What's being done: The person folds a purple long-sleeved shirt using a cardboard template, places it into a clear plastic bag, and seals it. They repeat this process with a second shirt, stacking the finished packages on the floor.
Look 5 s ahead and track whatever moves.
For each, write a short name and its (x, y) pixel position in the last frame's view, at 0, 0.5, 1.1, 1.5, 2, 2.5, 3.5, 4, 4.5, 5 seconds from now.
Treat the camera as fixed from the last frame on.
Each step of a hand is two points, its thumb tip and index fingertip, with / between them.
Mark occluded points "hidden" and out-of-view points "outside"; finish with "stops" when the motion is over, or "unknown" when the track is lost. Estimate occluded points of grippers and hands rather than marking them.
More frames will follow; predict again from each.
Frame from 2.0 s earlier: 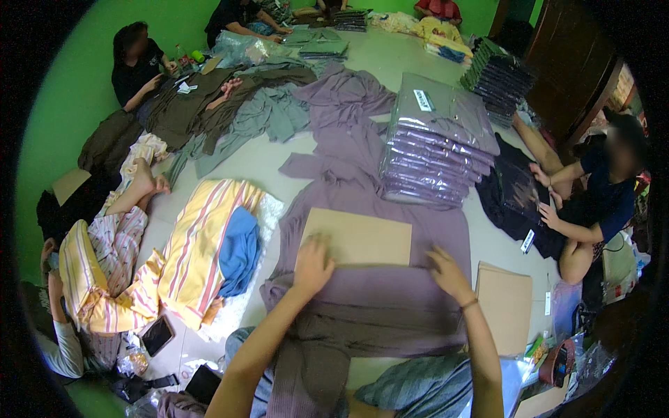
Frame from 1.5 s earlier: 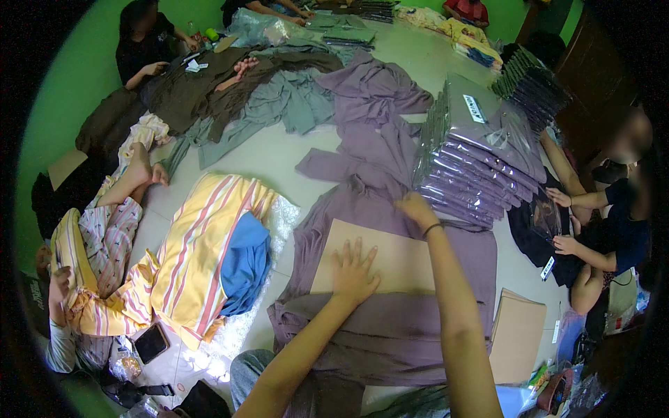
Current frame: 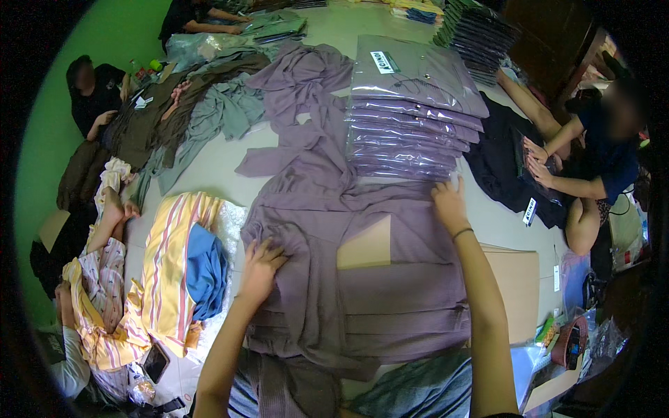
purple buttoned long-sleeved shirt: (355, 274) (365, 272) (359, 277) (349, 282) (340, 298) (338, 327) (341, 340) (344, 337) (343, 338) (345, 326)
left hand: (270, 269)/(286, 255) (270, 273)/(279, 262) (318, 312)/(308, 293) (336, 381)/(333, 357) (345, 401)/(345, 386) (364, 416)/(360, 401) outside outside/(338, 413) outside/(344, 417) (346, 386)/(336, 358)
right hand: (441, 200)/(435, 194) (463, 235)/(463, 225) (455, 217)/(461, 219) (440, 284)/(440, 281) (352, 399)/(351, 376) (368, 411)/(368, 405) (374, 401)/(370, 395) (394, 401)/(392, 395) (406, 395)/(409, 389) (380, 385)/(382, 367)

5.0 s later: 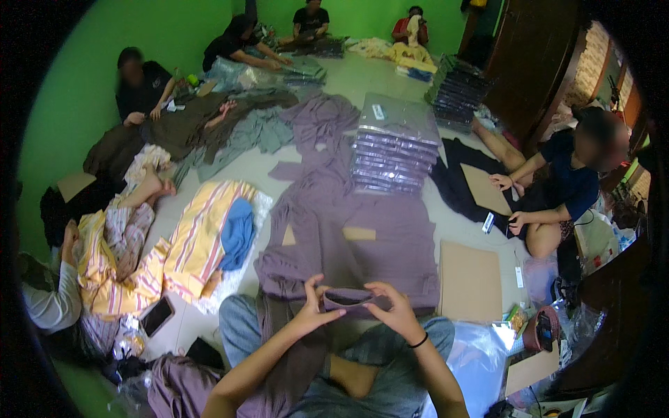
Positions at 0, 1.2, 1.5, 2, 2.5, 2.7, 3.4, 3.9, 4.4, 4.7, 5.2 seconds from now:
purple buttoned long-sleeved shirt: (345, 254) (338, 250) (332, 243) (333, 249) (336, 248) (344, 250) (352, 261) (349, 256) (320, 248) (331, 248) (324, 248)
left hand: (341, 309)/(335, 286) (314, 204)/(305, 198) (307, 201)/(299, 194) (312, 262)/(303, 254) (292, 263)/(295, 256) (298, 265)/(299, 259) (420, 305)/(425, 291) (427, 290)/(429, 281) (294, 271)/(298, 273) (312, 275)/(303, 274) (304, 282)/(302, 276)
right hand: (367, 307)/(369, 288) (337, 201)/(343, 188) (317, 211)/(320, 207) (328, 209)/(335, 201) (342, 255)/(344, 246) (352, 256)/(352, 250) (425, 230)/(429, 226) (421, 216)/(426, 209) (308, 210)/(311, 207) (332, 212)/(331, 208) (330, 241)/(332, 233)

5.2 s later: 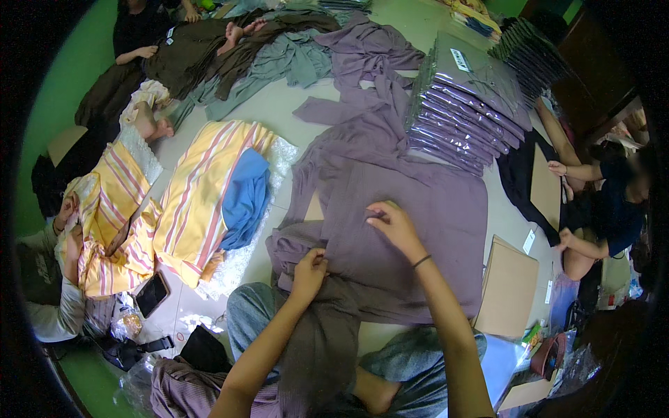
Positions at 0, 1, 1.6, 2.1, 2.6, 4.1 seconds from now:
purple buttoned long-sleeved shirt: (361, 225) (364, 228) (370, 230) (371, 228) (381, 222) (418, 266)
brown cardboard template: (315, 208) (315, 208) (315, 208) (315, 213) (321, 233) hidden
left hand: (329, 264)/(327, 255) (321, 275)/(312, 270) (277, 268)/(274, 257) (365, 175)/(366, 160) (365, 183)/(362, 163) (322, 289)/(334, 289)
right hand: (371, 220)/(375, 208) (366, 278)/(361, 277) (352, 260)/(347, 256) (348, 265)/(339, 262) (377, 268)/(369, 265) (435, 283)/(420, 269)

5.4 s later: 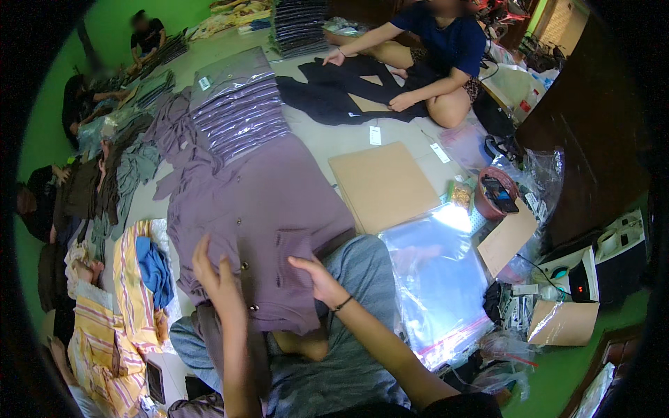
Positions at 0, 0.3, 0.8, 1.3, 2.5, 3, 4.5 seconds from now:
purple buttoned long-sleeved shirt: (267, 266) (262, 260) (251, 262) (254, 262) (295, 257) (282, 269) (260, 255)
clear plastic bag: (437, 282) (439, 280) (435, 284) (462, 305) (208, 229) (215, 203) (231, 219)
left hand: (235, 260)/(223, 239) (386, 249)/(384, 239) (391, 238)/(387, 233) (476, 319)/(475, 318) (240, 236)/(230, 216) (256, 249)/(249, 237) (229, 278)/(206, 258)
right hand: (294, 261)/(286, 249) (281, 271)/(286, 260) (266, 278)/(276, 270) (273, 271)/(273, 267) (311, 264)/(316, 255) (295, 273)/(301, 263) (273, 268)/(279, 243)

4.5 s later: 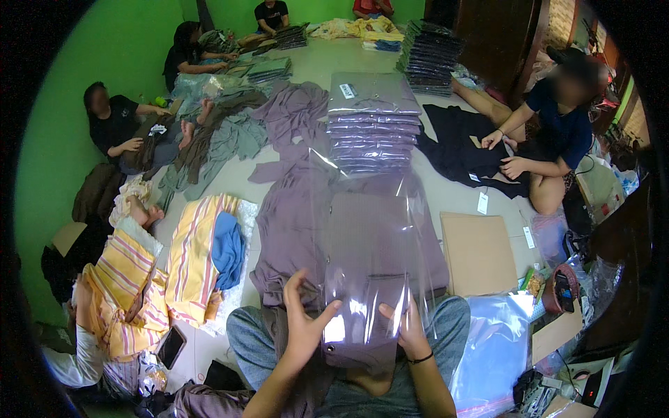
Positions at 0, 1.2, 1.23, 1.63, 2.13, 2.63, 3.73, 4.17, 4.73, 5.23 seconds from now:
purple buttoned long-sleeved shirt: (366, 287) (385, 245) (386, 245) (387, 242) (387, 241) (378, 256) (366, 246) (363, 237) (366, 225) (366, 275)
brown cardboard template: hidden hidden hidden hidden hidden hidden (382, 290) (370, 283) (374, 258) (376, 178)
clear plastic bag: (371, 251) (376, 246) (377, 246) (378, 245) (373, 243) (374, 242) (366, 244) (363, 237) (366, 222) (367, 257)
left hand: (340, 304)/(320, 275) (361, 273)/(362, 268) (361, 273)/(361, 268) (361, 273)/(361, 270) (362, 267)/(364, 266) (354, 274)/(345, 272) (330, 257)/(327, 259) (315, 265)/(314, 273) (305, 238)/(309, 241) (264, 160)/(275, 164)
right hand: (378, 305)/(387, 282) (397, 264)/(397, 231) (395, 265)/(397, 231) (390, 267)/(398, 239) (375, 272)/(378, 252) (357, 328)/(359, 305) (414, 258)/(419, 262) (413, 279)/(412, 280) (426, 250)/(424, 248) (479, 183)/(470, 178)

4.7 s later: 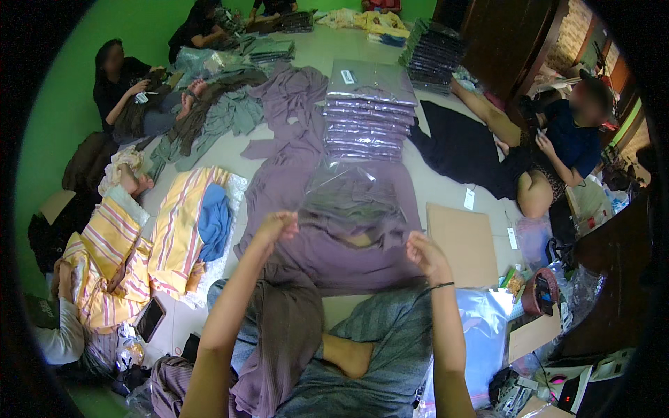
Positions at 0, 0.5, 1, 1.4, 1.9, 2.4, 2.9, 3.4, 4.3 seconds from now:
purple buttoned long-sleeved shirt: (353, 207) (351, 252) (341, 207) (344, 218) (350, 215) (344, 226) stops
brown cardboard template: (359, 239) (368, 157) (356, 234) (357, 250) hidden hidden hidden hidden hidden
clear plastic bag: (353, 204) (353, 235) (341, 209) (346, 223) (349, 221) (347, 228) (349, 230) stops
left hand: (293, 213)/(296, 217) (263, 127)/(273, 133) (279, 255)/(283, 256) (341, 273)/(341, 263) (347, 257)/(341, 260) (361, 293)/(354, 291) (377, 300)/(375, 280) (369, 287)/(359, 269) (365, 289)/(358, 266)
right hand: (410, 236)/(408, 234) (468, 171)/(460, 166) (414, 262)/(410, 266) (359, 285)/(362, 280) (345, 263)/(352, 241) (363, 231)/(364, 210) (360, 225)/(356, 218) (359, 238)/(353, 223) (370, 228)/(367, 211)

